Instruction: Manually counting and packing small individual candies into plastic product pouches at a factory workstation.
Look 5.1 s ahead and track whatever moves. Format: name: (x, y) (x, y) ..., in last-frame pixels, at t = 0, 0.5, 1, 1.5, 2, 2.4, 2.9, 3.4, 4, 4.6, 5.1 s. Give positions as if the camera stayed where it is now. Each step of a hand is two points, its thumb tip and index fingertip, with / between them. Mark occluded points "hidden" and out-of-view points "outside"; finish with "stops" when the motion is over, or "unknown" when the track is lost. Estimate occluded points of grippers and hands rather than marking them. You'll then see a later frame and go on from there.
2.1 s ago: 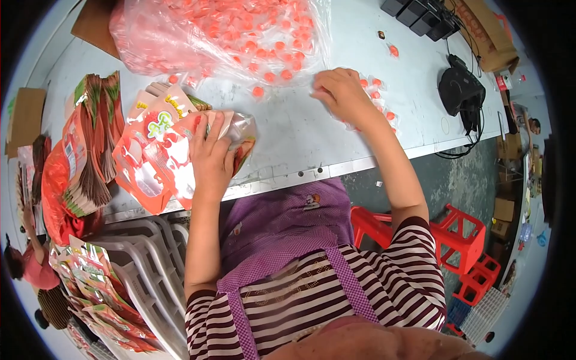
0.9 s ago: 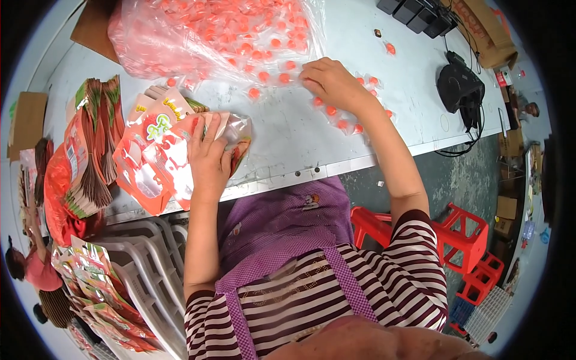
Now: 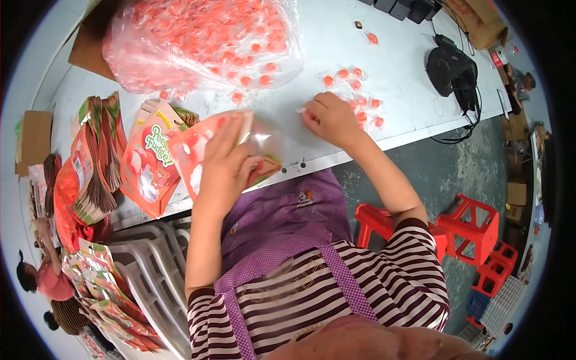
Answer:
red printed candy pouch: (225, 155) (262, 141) (262, 135) (274, 156) (269, 158) (248, 227) (239, 207) (251, 181) (275, 120) (268, 115) (272, 126)
handful of wrapped red candies: (311, 115) (310, 105) (304, 128) hidden hidden hidden hidden hidden hidden hidden hidden
handful of wrapped red candies: (354, 88) (354, 88) (354, 88) (354, 88) (354, 88) (354, 88) (354, 88) (347, 95) (366, 82) (319, 93) hidden
left hand: (251, 157)/(249, 148) (293, 145)/(291, 138) (291, 142)/(290, 136) (279, 157)/(278, 152) (255, 174)/(253, 175) (249, 203)/(247, 203) (234, 216)/(228, 217) (231, 197)/(224, 203) (294, 132)/(300, 123) (293, 115)/(293, 110) (286, 125)/(287, 124)
right hand: (304, 115)/(307, 110) (316, 85)/(310, 92) (315, 115)/(304, 114) (293, 193)/(292, 159) (295, 197)/(299, 192) (289, 217)/(288, 207) (311, 168)/(314, 145) (329, 108)/(331, 83) (352, 71)/(357, 76) (326, 74)/(318, 73) (309, 132)/(293, 121)

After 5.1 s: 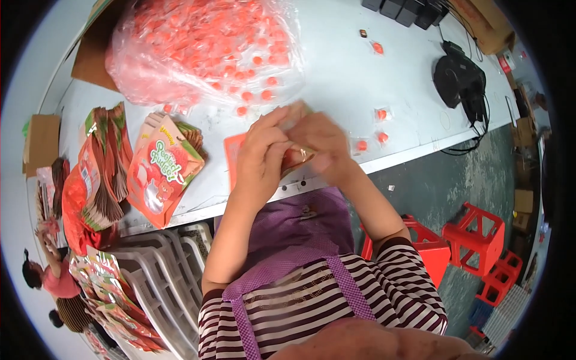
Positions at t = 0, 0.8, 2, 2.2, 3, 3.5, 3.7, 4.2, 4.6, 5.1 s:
red printed candy pouch: (270, 146) (274, 153) (221, 218) (227, 252) (192, 238) (193, 251) (194, 251) (194, 269) (193, 284) (184, 293)
left hand: (284, 144)/(285, 144) (267, 162)/(267, 162) (216, 229)/(212, 230) (238, 245)/(235, 250) (200, 253)/(184, 235) (179, 259)/(183, 249) (180, 257)/(180, 246) (194, 269)/(189, 262) (185, 290)/(182, 279) (189, 310)/(184, 292)
right hand: (305, 154)/(291, 140) (352, 131)/(357, 124) (257, 233)/(253, 231) (253, 245)/(253, 246) (216, 252)/(198, 244) (209, 221)/(205, 213) (206, 221)/(206, 217) (204, 257)/(198, 249) (207, 256)/(199, 254) (176, 270)/(170, 266)

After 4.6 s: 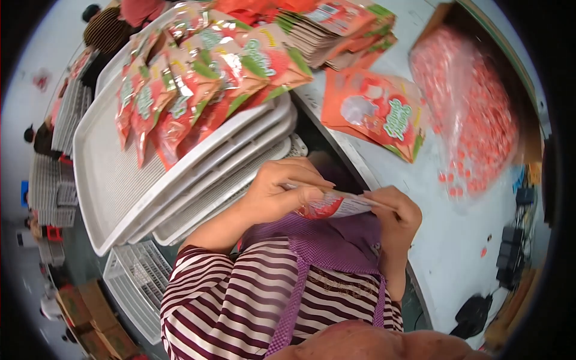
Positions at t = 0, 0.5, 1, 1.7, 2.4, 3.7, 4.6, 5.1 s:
red printed candy pouch: (333, 203) (313, 193) (154, 120) (157, 124) stops
red printed candy pouch: (376, 112) (376, 112) (376, 112) (376, 112) (384, 116) (371, 144) (372, 130) (377, 126)
left hand: (319, 195)/(326, 185) (278, 202)/(288, 184) (160, 152)/(134, 126) (167, 175)/(141, 141) (362, 149)/(373, 124) (358, 178)/(378, 176) (384, 154)/(385, 143) (387, 150)/(390, 140)
right hand: (367, 208)/(369, 200) (362, 187)/(360, 176) (385, 182)/(373, 172) (418, 143)/(434, 135) (414, 138)/(412, 139) (390, 185)/(393, 170) (462, 168)/(469, 169) (443, 211)/(447, 206)

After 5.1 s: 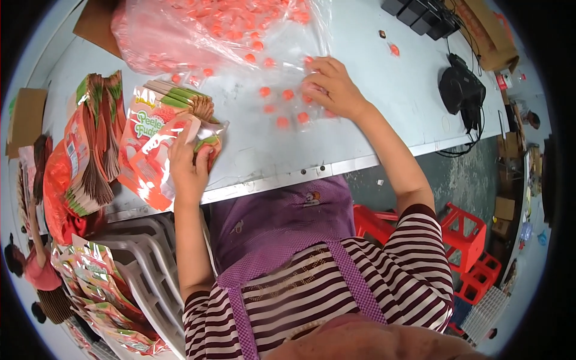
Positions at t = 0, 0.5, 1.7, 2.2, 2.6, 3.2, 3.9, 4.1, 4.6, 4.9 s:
handful of wrapped red candies: (284, 106) (287, 111) (287, 111) (287, 111) (287, 111) (287, 111) (280, 114) (284, 113) (306, 118) (306, 118)
handful of wrapped red candies: (320, 90) (358, 103) (358, 103) (358, 102) (361, 101) stops
right hand: (310, 94)/(308, 84) (391, 114)/(394, 103) (386, 125)/(391, 118) (356, 126)/(359, 115) (360, 106)/(358, 93) (331, 124)/(331, 108) (281, 129)/(282, 101) (264, 123)/(264, 95) (289, 82)/(288, 66) (275, 83)/(273, 70)

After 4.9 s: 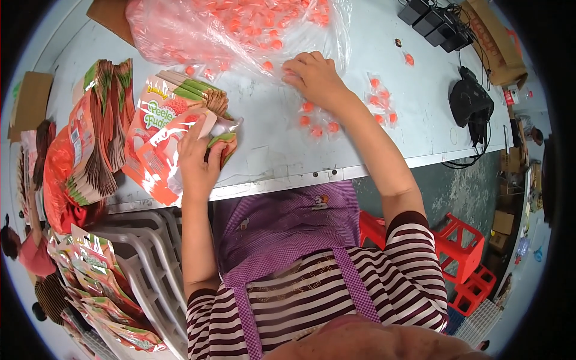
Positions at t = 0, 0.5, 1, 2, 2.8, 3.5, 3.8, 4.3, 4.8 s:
red printed candy pouch: (191, 146) (192, 146) (192, 147) (190, 146) (227, 157) (233, 163) (235, 165) (239, 217) (251, 194)
handful of wrapped red candies: (318, 120) (318, 120) (318, 120) (309, 124) (333, 115) (273, 126) hidden hidden hidden
left hand: (221, 144)/(210, 143) (221, 145)/(210, 144) (220, 144)/(209, 143) (220, 144)/(208, 142) (253, 156)/(251, 147) (258, 149)/(250, 144) (255, 153)/(248, 148) (234, 203)/(228, 200) (228, 217)/(222, 203)
right hand: (290, 82)/(287, 69) (304, 79)/(301, 73) (289, 54)/(288, 50) (304, 134)/(301, 107) (313, 109)/(319, 110) (276, 111)/(266, 111) (277, 130)/(266, 133) (258, 236)/(248, 207) (277, 138)/(280, 131)

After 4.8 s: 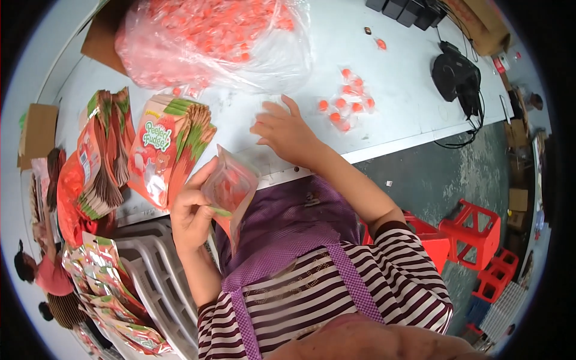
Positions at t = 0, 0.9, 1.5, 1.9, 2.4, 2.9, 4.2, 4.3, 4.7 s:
red printed candy pouch: (230, 191) (257, 137) (261, 134) (258, 138) (253, 143) (254, 146) (260, 156) (258, 163) (259, 190)
handful of wrapped red candies: (347, 102) (333, 105) (308, 94) (295, 112) hidden hidden hidden hidden hidden
left hand: (210, 211)/(206, 201) (267, 139)/(266, 137) (285, 135)/(285, 131) (279, 133)/(278, 131) (245, 140)/(239, 140) (243, 142)/(237, 144) (270, 144)/(267, 146) (269, 149)/(264, 151) (266, 182)/(267, 188)
right hand: (258, 141)/(261, 134) (326, 105)/(335, 105) (311, 78)/(303, 80) (311, 94)/(295, 97) (327, 95)/(327, 76) (313, 118)/(310, 102) (298, 134)/(285, 120) (286, 170)/(276, 137) (283, 206)/(269, 180)

